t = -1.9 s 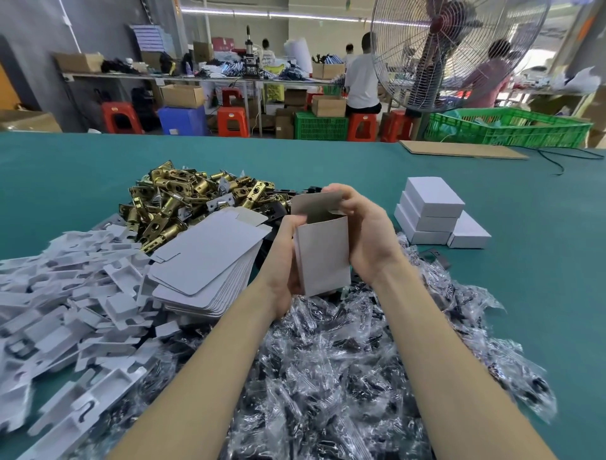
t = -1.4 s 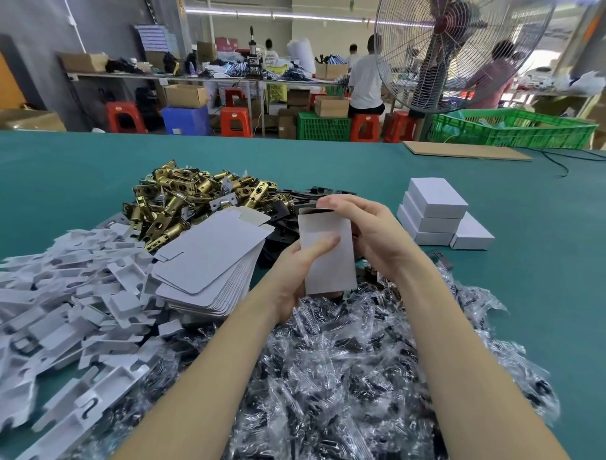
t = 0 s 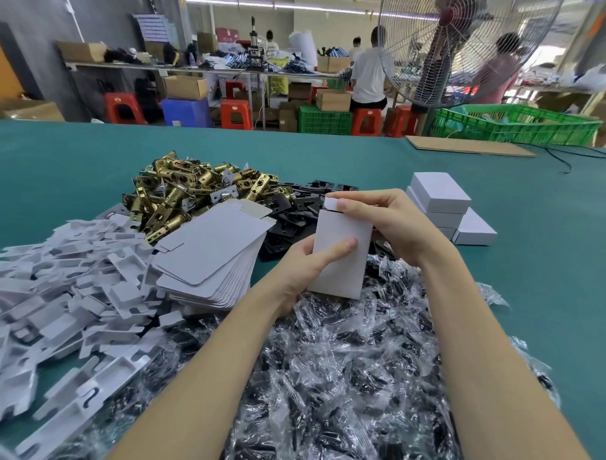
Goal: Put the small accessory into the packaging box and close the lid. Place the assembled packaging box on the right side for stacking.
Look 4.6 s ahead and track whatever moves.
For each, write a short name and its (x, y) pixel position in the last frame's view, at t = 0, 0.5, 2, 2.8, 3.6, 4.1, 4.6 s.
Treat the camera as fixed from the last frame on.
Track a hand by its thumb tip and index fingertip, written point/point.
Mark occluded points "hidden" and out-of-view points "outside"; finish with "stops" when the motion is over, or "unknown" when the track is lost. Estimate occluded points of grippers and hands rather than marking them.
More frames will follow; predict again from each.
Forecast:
white packaging box: (340, 251) (339, 250) (317, 200) (505, 188) (479, 211) (484, 214) (484, 214)
left hand: (352, 236)/(351, 237) (352, 234)/(351, 236) (306, 206)/(319, 202) (336, 229)/(337, 236) (339, 230)/(340, 238) (338, 239)/(339, 243) (327, 228)/(320, 222)
right hand: (339, 203)/(330, 199) (341, 208)/(320, 201) (306, 227)/(330, 198) (486, 212)/(508, 209) (465, 224)/(503, 211) (353, 224)/(347, 225) (330, 248)/(324, 253)

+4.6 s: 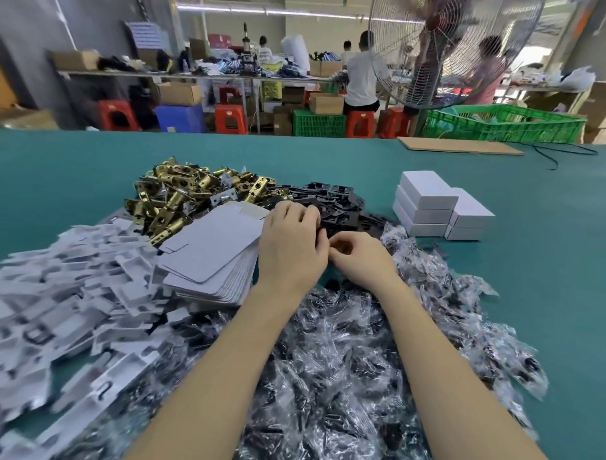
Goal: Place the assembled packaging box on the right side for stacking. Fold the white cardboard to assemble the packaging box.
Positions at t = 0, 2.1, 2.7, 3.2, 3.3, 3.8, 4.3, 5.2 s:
white folding cardboard box: (218, 239) (306, 212) (315, 209) (315, 210) (314, 210) (322, 201) (324, 213) (329, 213)
left hand: (324, 226)/(317, 221) (338, 218)/(288, 197) (353, 233)/(291, 190) (352, 232)/(287, 191) (351, 232)/(288, 189) (351, 229)/(301, 184) (349, 219)/(316, 197) (353, 221)/(324, 197)
right hand: (327, 246)/(321, 250) (329, 222)/(331, 180) (317, 202)/(329, 197) (322, 195)/(324, 192) (324, 196)/(323, 192) (321, 208)/(342, 213) (331, 194)/(335, 170) (322, 199)/(311, 192)

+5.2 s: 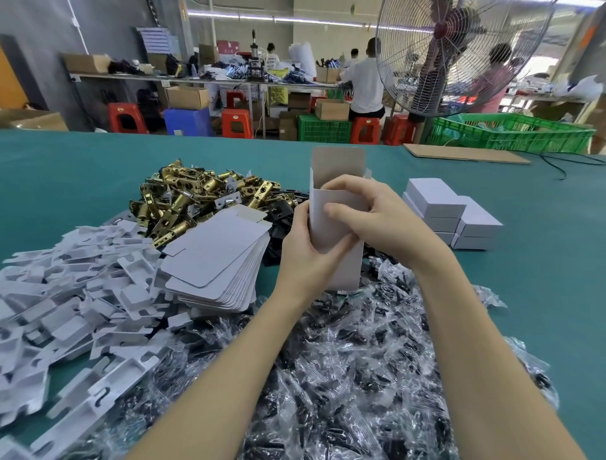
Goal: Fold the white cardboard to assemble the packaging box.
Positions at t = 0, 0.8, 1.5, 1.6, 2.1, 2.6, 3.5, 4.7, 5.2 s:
white folding cardboard box: (336, 220) (341, 224) (343, 221) (338, 218) (333, 214) (336, 228) (335, 233) stops
left hand: (359, 228)/(330, 203) (341, 224)/(332, 205) (326, 214)/(318, 201) (322, 213)/(309, 201) (319, 209)/(314, 198) (310, 204)/(303, 194) (313, 186)/(309, 168) (326, 189)/(328, 188) (327, 189)/(327, 191)
right hand: (328, 206)/(317, 198) (343, 199)/(341, 170) (358, 196)/(354, 178) (355, 195)/(369, 162) (352, 197)/(356, 169) (348, 206)/(347, 172) (355, 203)/(347, 190) (351, 202)/(356, 189) (358, 186)/(359, 191)

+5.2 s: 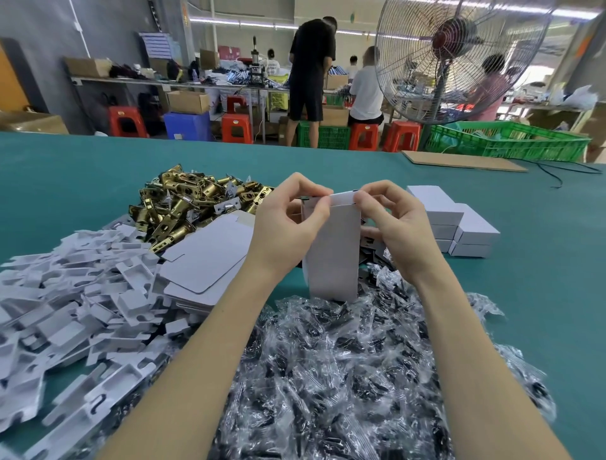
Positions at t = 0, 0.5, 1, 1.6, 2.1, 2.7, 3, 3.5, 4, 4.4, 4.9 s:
white folding cardboard box: (332, 245) (335, 247) (339, 246) (337, 248) (339, 249) (338, 251) (341, 250) (345, 239) (345, 229) (341, 225) (335, 215)
left hand: (326, 197)/(326, 199) (329, 200)/(337, 201) (369, 219)/(340, 204) (346, 208)/(340, 196) (332, 206)/(340, 200) (329, 207)/(334, 205) (345, 215)/(332, 200) (371, 238)/(339, 201) (368, 241)/(341, 184) (375, 232)/(327, 176) (365, 219)/(333, 182)
right hand: (356, 194)/(357, 199) (355, 203)/(362, 208) (351, 204)/(343, 195) (354, 201)/(347, 196) (360, 207)/(352, 196) (356, 215)/(344, 197) (354, 208)/(344, 197) (354, 213)/(344, 202) (344, 197)/(349, 199) (340, 187)/(329, 172) (345, 182)/(328, 166)

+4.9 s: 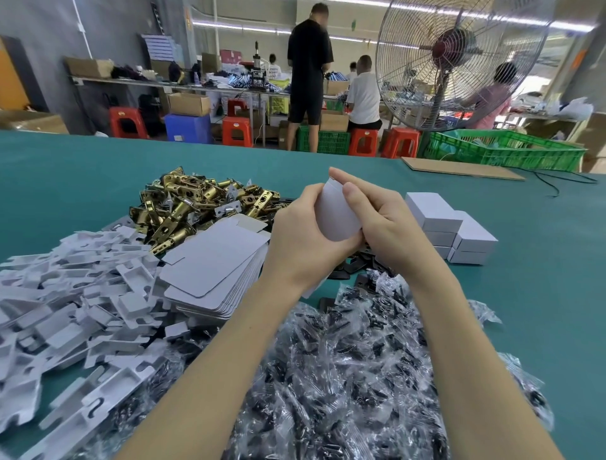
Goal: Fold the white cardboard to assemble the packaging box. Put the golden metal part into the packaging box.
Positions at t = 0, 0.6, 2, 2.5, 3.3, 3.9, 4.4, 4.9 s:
white folding cardboard box: (336, 220) (334, 226) (341, 212) (343, 244) (334, 265) (332, 267) (336, 245) (327, 248)
golden metal latch: hidden hidden hidden hidden (275, 216) (275, 219) (281, 174) (374, 183)
left hand: (366, 225)/(335, 188) (364, 231)/(340, 213) (339, 234)/(332, 238) (344, 263)/(335, 254) (342, 251)/(335, 267) (344, 253)/(335, 265) (335, 261)/(325, 254) (321, 263)/(316, 251)
right hand: (346, 188)/(329, 172) (342, 206)/(326, 178) (340, 241)/(342, 229) (356, 192)/(358, 182) (288, 221)/(285, 203) (284, 221)/(286, 213) (291, 174)/(289, 158) (348, 189)/(342, 183)

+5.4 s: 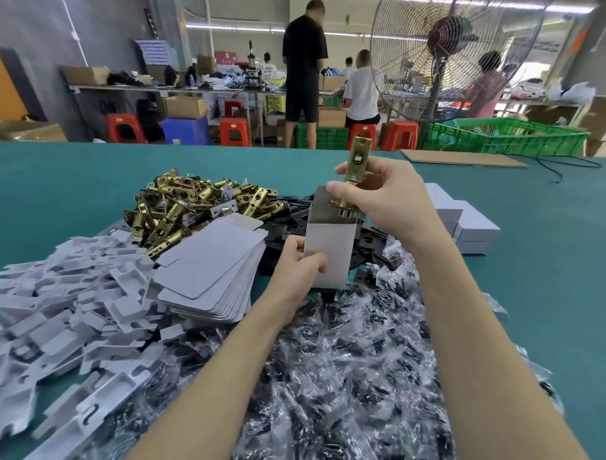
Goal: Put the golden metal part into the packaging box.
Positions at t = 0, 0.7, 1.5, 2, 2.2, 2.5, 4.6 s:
white folding cardboard box: (330, 248) (330, 250) (330, 256) (322, 253) (317, 243) (324, 247) hidden
golden metal latch: (354, 174) (345, 193) (334, 211) (317, 216) (315, 210) (316, 216) hidden
left hand: (322, 267)/(319, 250) (329, 271)/(322, 247) (334, 274)/(324, 238) (325, 265)/(310, 242) (322, 260)/(310, 238) (348, 272)/(330, 244) unknown
right hand: (329, 181)/(338, 175) (332, 198)/(339, 174) (336, 221)/(315, 213) (316, 213)/(304, 214) (314, 209)/(301, 207) (320, 212)/(306, 213) (121, 315)/(111, 298)

